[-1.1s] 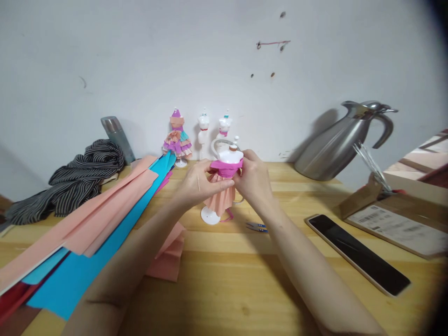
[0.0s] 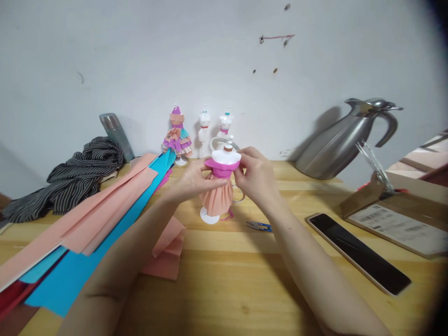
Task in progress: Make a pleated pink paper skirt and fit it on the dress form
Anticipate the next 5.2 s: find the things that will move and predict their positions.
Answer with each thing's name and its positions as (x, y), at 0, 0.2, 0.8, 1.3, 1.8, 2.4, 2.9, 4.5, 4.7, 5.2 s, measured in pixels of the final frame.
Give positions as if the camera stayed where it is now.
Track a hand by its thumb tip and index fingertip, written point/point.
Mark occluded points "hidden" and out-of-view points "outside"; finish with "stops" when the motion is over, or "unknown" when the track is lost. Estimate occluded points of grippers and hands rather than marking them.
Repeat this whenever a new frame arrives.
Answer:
white dress form with pink paper skirt and magenta top: (220, 182) (215, 186) (209, 193) (211, 194) (208, 194) (212, 199) (211, 198) (205, 188) stops
thin white tape roll: (225, 147) (228, 154) (227, 158) (230, 161) (227, 163) (219, 163) (217, 166) (224, 164) stops
left hand: (229, 180)/(227, 172) (218, 181)/(220, 173) (203, 191)/(213, 175) (208, 191)/(214, 175) (204, 189)/(215, 171) (209, 190)/(206, 189) (216, 199)/(206, 204) (200, 178)/(192, 183) (202, 179)/(204, 179) (200, 176)/(197, 180)
right hand: (237, 164)/(229, 166) (240, 162)/(229, 161) (240, 168)/(229, 167) (242, 171)/(230, 173) (235, 176)/(225, 176) (224, 182)/(220, 183) (223, 181)/(221, 186) (227, 176)/(220, 177) (229, 172)/(220, 172) (227, 171)/(219, 171)

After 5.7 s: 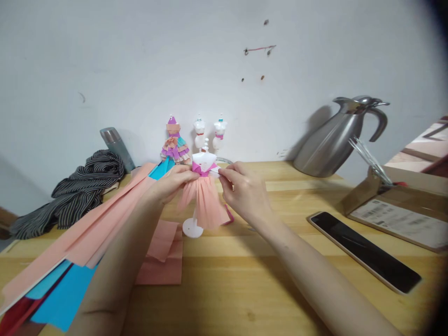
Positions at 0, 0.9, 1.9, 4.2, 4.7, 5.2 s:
white dress form with pink paper skirt and magenta top: (204, 189) (201, 194) (200, 200) hidden (203, 199) (212, 205)
thin white tape roll: (223, 166) (220, 169) (216, 172) hidden (202, 166) (199, 164)
left hand: (200, 177)/(196, 181) (197, 190)/(210, 173) (200, 182)/(207, 171) unknown
right hand: (224, 176)/(217, 177) (222, 177)/(215, 179) (220, 181)/(211, 182) (225, 181)/(222, 188) (224, 183)/(221, 188) (224, 180)/(220, 185)

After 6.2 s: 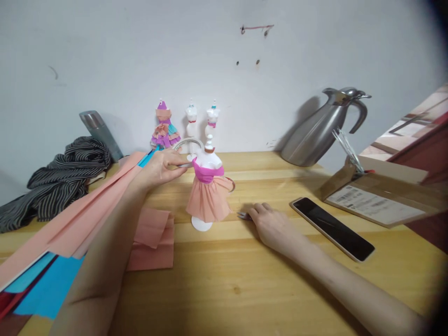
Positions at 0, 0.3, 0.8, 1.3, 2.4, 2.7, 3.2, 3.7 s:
white dress form with pink paper skirt and magenta top: (207, 187) (210, 189) (211, 187) (204, 184) (211, 185) (211, 184) (215, 182) (216, 181)
thin white tape roll: (188, 150) (186, 151) (188, 152) (188, 149) hidden hidden hidden (213, 143)
blue thread snips: (246, 217) (247, 216) (240, 171) (232, 115) (217, 129) (230, 133) (259, 141) (250, 158)
left hand: (190, 169)/(192, 173) (187, 169)/(192, 170) (191, 167)/(192, 172) (191, 166)/(188, 174) (212, 158)/(215, 156) (211, 157)/(214, 158) (211, 157)/(217, 157) (209, 159)/(213, 157)
right hand: (260, 219)/(248, 216) (258, 215)/(252, 217) (244, 172)/(240, 179) (226, 140)/(218, 124) (207, 144)/(209, 150) (214, 143)/(204, 133) (236, 149)/(225, 128) (246, 155)/(235, 167)

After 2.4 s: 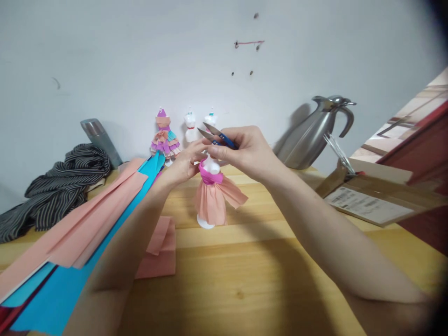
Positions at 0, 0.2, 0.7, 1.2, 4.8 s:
white dress form with pink paper skirt and magenta top: (211, 189) (213, 188) (218, 185) stops
thin white tape roll: hidden hidden hidden (212, 148) (201, 147)
blue thread snips: (218, 137) (230, 141) (257, 148) (249, 162) (243, 170)
left hand: (212, 163)/(215, 161) (211, 162)/(214, 163) (211, 162)/(216, 162) (209, 164)/(212, 162) (204, 161)/(199, 165)
right hand: (208, 150)/(210, 156) (215, 149)/(205, 139) (235, 154)/(225, 135) (245, 160)/(234, 171) (235, 165)/(228, 181)

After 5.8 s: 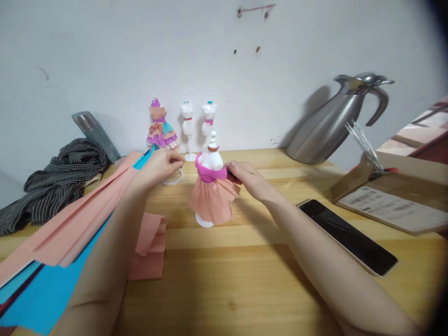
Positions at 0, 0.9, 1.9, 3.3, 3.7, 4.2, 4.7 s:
white dress form with pink paper skirt and magenta top: (211, 185) (203, 183) (202, 187) (203, 186) stops
blue thread snips: (230, 173) (222, 169) (228, 173) (228, 180) (231, 191) (236, 178) (233, 181)
left hand: (185, 165)/(184, 170) (210, 181)/(211, 151) (202, 182)/(210, 146) (199, 184)/(206, 166) (203, 180)/(210, 160) (200, 176)/(210, 160) (203, 183)/(200, 168)
right hand: (227, 161)/(231, 181) (227, 163)/(232, 180) (230, 168)/(226, 174) (212, 181)/(215, 186) (220, 183)/(217, 179) (220, 176)/(217, 176) (215, 184)/(220, 185)

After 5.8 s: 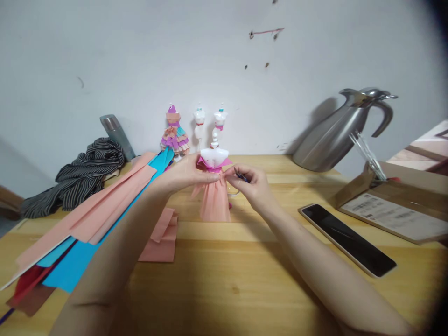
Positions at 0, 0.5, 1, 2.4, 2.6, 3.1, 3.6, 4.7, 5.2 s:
white dress form with pink paper skirt and magenta top: (214, 180) (215, 179) (215, 179) (214, 181) (216, 182) (217, 181) (211, 178) (203, 178) (215, 181)
blue thread snips: (241, 175) (240, 179) (237, 174) (244, 162) (239, 164) (238, 165) (237, 175) (232, 193) (251, 179)
right hand: (226, 177)/(227, 181) (224, 179)/(226, 181) (224, 175)/(224, 177) (226, 172)/(231, 172) (222, 176)/(231, 177) (222, 174)/(232, 178) (221, 178)/(230, 183) (220, 205)/(217, 208) (238, 191)/(232, 194)

